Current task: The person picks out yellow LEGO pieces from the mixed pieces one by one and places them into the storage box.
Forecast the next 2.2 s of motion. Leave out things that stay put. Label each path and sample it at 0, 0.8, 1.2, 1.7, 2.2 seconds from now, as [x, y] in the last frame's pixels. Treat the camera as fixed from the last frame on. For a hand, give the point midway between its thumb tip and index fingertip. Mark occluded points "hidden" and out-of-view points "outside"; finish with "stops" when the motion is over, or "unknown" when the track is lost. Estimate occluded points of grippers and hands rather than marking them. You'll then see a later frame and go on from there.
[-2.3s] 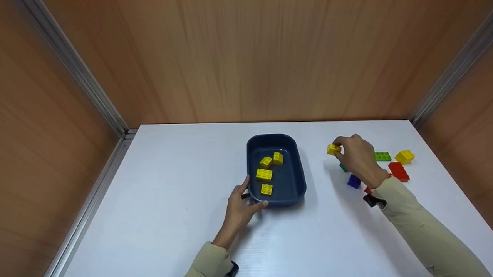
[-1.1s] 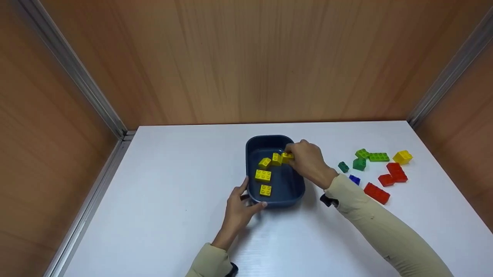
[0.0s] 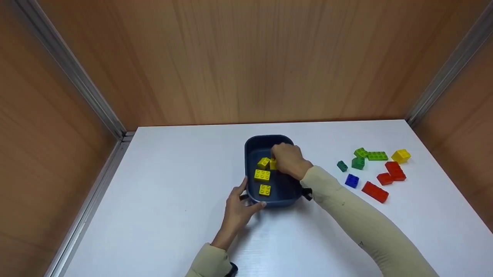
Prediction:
right hand: [271, 162] [270, 161] [272, 164] [273, 165] [280, 154]

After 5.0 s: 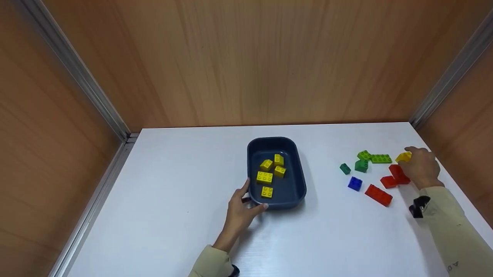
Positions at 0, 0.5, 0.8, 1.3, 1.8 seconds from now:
tall yellow LEGO brick: [404, 158] [402, 158] [402, 158] [403, 158] [388, 149]
right hand: [402, 157] [401, 156] [403, 156] [404, 156] [386, 147]

